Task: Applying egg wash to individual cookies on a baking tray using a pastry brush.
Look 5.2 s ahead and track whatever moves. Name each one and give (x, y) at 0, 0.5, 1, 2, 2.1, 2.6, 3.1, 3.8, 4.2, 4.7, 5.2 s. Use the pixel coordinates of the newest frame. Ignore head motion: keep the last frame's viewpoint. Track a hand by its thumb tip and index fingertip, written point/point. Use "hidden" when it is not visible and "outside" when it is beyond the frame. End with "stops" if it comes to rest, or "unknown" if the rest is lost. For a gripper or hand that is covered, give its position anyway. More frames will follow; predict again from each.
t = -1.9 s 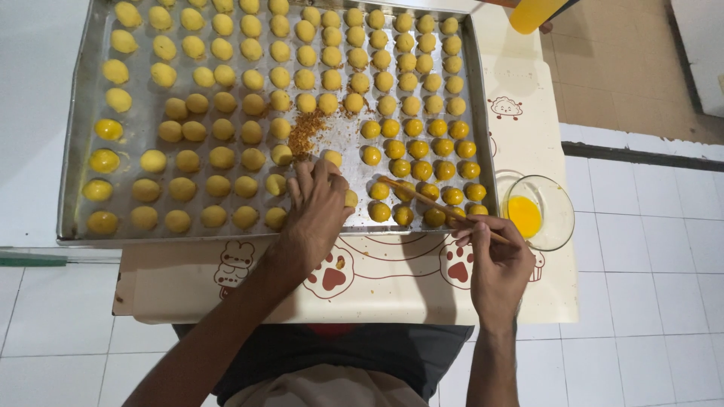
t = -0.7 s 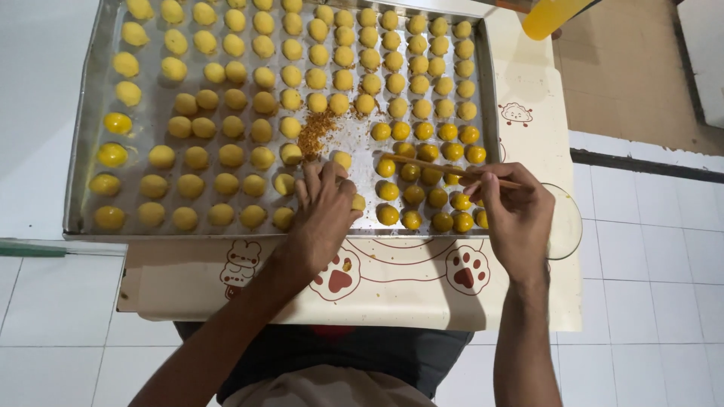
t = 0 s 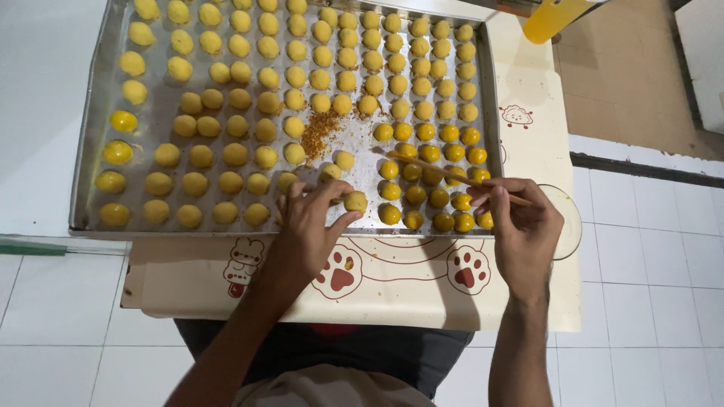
wooden-handled pastry brush: (455, 177) (458, 245) (446, 258) (458, 265) (456, 266) (471, 270) (609, 288) (612, 277) (606, 282) (526, 279) (457, 269)
left hand: (359, 217)/(352, 192) (350, 219)/(339, 196) (339, 217)/(341, 197) (343, 219)/(345, 195) (345, 220)/(344, 194) (354, 217)/(353, 194) (353, 210)/(345, 187) (348, 212)/(340, 191) stops
right hand: (494, 189)/(482, 182) (508, 273)/(499, 266) (500, 289)/(487, 282) (509, 308)/(503, 292) (505, 310)/(495, 290) (522, 314)/(513, 297) (650, 307)/(632, 302) (655, 295)/(635, 291) (656, 309)/(634, 303) (577, 320)/(563, 306) (514, 307)/(502, 293)

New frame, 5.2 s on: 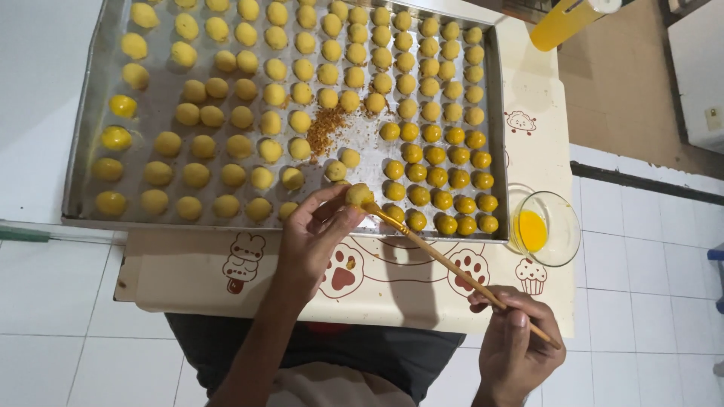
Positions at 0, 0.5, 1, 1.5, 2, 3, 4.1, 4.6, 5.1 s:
wooden-handled pastry brush: (462, 274) (470, 275) (462, 282) (470, 269) (470, 270) (466, 269) (439, 247) (449, 243) (463, 234)
round yellow cookie dough ball: (360, 197) (363, 199) (361, 193) (365, 197) (370, 198) (371, 196) (339, 185) (336, 191) (341, 195)
left hand: (352, 213)/(351, 185) (357, 213)/(354, 189) (345, 203)/(347, 188) (349, 208)/(353, 191) (356, 211)/(357, 199) (361, 216)/(364, 190) (337, 204)/(323, 177) (334, 211)/(324, 186) (337, 214)/(328, 190)
right hand: (517, 313)/(505, 299) (525, 313)/(508, 300) (515, 318)/(497, 306) (527, 305)/(510, 297) (532, 302)/(510, 295) (521, 301)/(499, 296) (492, 274)/(476, 270) (517, 261)/(487, 262) (541, 246)/(508, 252)

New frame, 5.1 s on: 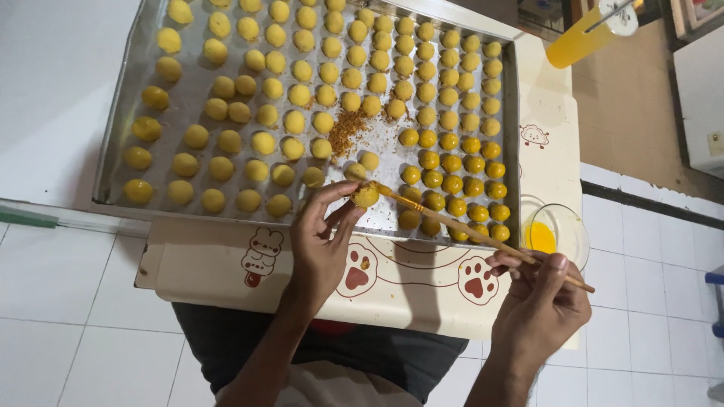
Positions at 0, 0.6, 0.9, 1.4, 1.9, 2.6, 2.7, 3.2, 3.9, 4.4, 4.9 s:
wooden-handled pastry brush: (482, 239) (479, 233) (467, 234) (464, 242) (474, 254) (489, 258) (489, 259) (471, 258) (487, 268) (485, 273) (616, 299)
round yellow cookie dough ball: (365, 194) (368, 198) (370, 200) (375, 202) (378, 203) (381, 201) (381, 202) (370, 189) (376, 195) (380, 198) (366, 194)
left hand: (360, 212)/(354, 189) (362, 216)/(355, 194) (363, 217)/(359, 195) (369, 218)/(364, 196) (373, 222)/(363, 198) (370, 219)/(367, 204) (366, 218)/(366, 205) (362, 206)/(360, 180) (368, 212)/(368, 180) (371, 215)/(373, 184) (365, 212)/(363, 185)
right hand: (560, 254)/(526, 259) (555, 254)/(519, 260) (538, 249)/(496, 261) (538, 255)/(491, 267) (549, 269)/(502, 281) (562, 281)/(517, 287) (562, 282)/(514, 288) (531, 284)/(512, 284) (545, 296)/(530, 290) (542, 301)/(524, 295) (662, 332)/(643, 324)

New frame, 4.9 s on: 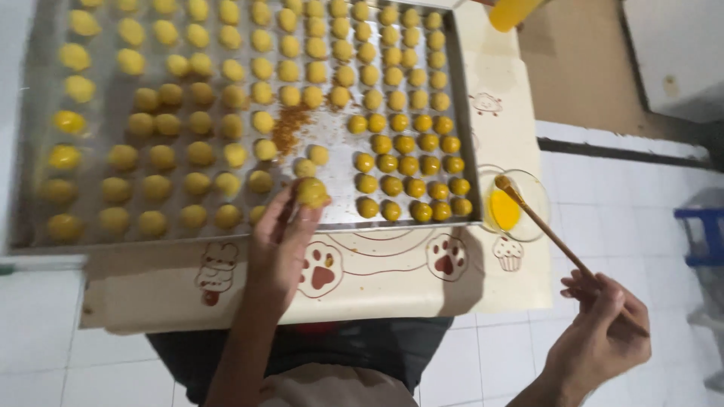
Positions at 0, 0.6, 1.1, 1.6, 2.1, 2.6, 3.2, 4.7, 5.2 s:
wooden-handled pastry brush: (572, 258) (564, 258) (573, 267) (576, 267) (576, 272) (494, 283) (474, 275) (472, 266) (468, 267)
round yellow cookie dough ball: (311, 193) (335, 206) (427, 207) (436, 213) (432, 209) (396, 203) (385, 199) (373, 200) (374, 200)
left hand: (309, 212)/(309, 184) (328, 222)/(323, 191) (422, 218)/(415, 192) (434, 220)/(426, 199) (429, 222)/(421, 197) (391, 220)/(387, 189) (375, 215)/(378, 190) (361, 215)/(369, 198) (363, 216)/(371, 197)
right hand: (616, 284)/(599, 278) (593, 274)/(583, 270) (601, 292)/(592, 285) (600, 296)/(594, 289) (604, 306)/(596, 298) (542, 326)/(533, 314) (523, 313)/(516, 306) (521, 299)/(512, 296) (519, 296)/(507, 298)

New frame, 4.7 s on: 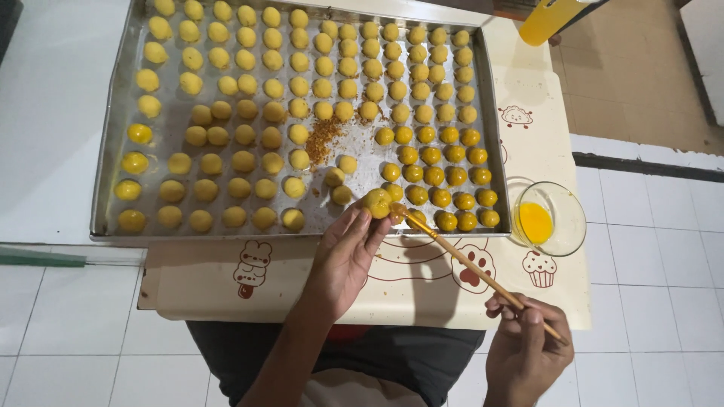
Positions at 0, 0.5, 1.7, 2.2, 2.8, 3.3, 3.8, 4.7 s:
wooden-handled pastry brush: (480, 275) (475, 276) (467, 271) (458, 279) (470, 278) (468, 278) (479, 277) (472, 252)
round yellow cookie dough ball: (377, 203) (377, 203) (366, 195) (365, 193) (363, 192) (369, 196) (363, 195) (374, 189)
left hand: (364, 217)/(374, 201) (365, 218)/(375, 201) (355, 211)/(353, 185) (353, 208)/(355, 183) (349, 206)/(352, 179) (359, 213)/(357, 189) (352, 213)/(352, 187) (374, 206)/(358, 179)
right hand: (530, 311)/(521, 308) (528, 309)/(516, 310) (515, 307)/(511, 302) (504, 318)/(497, 307) (521, 320)/(514, 309) (520, 315)/(513, 307) (537, 316)/(525, 306) (526, 282)/(510, 279)

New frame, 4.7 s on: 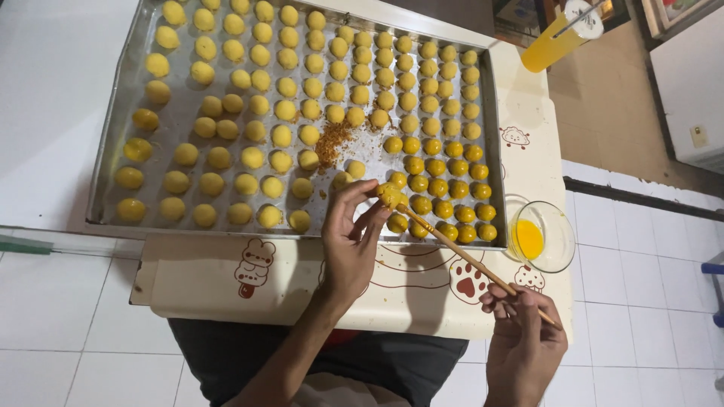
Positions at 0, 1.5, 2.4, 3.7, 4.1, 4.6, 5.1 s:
wooden-handled pastry brush: (475, 263) (464, 206) (459, 205) (463, 201) (462, 197) (460, 193) (461, 199)
round yellow cookie dough ball: (389, 196) (397, 157) (393, 162) (390, 165) stops
left hand: (386, 212)/(374, 185) (399, 167)/(395, 147) (389, 169)/(391, 162) (386, 171)/(392, 159) (387, 169)/(389, 163) (393, 173)/(386, 173) (388, 175)/(391, 157)
right hand: (527, 294)/(511, 292) (498, 225)/(490, 220) (485, 221)/(478, 217) (488, 212)/(482, 211) (486, 205)/(481, 204) (481, 203)/(476, 201) (485, 208)/(480, 205)

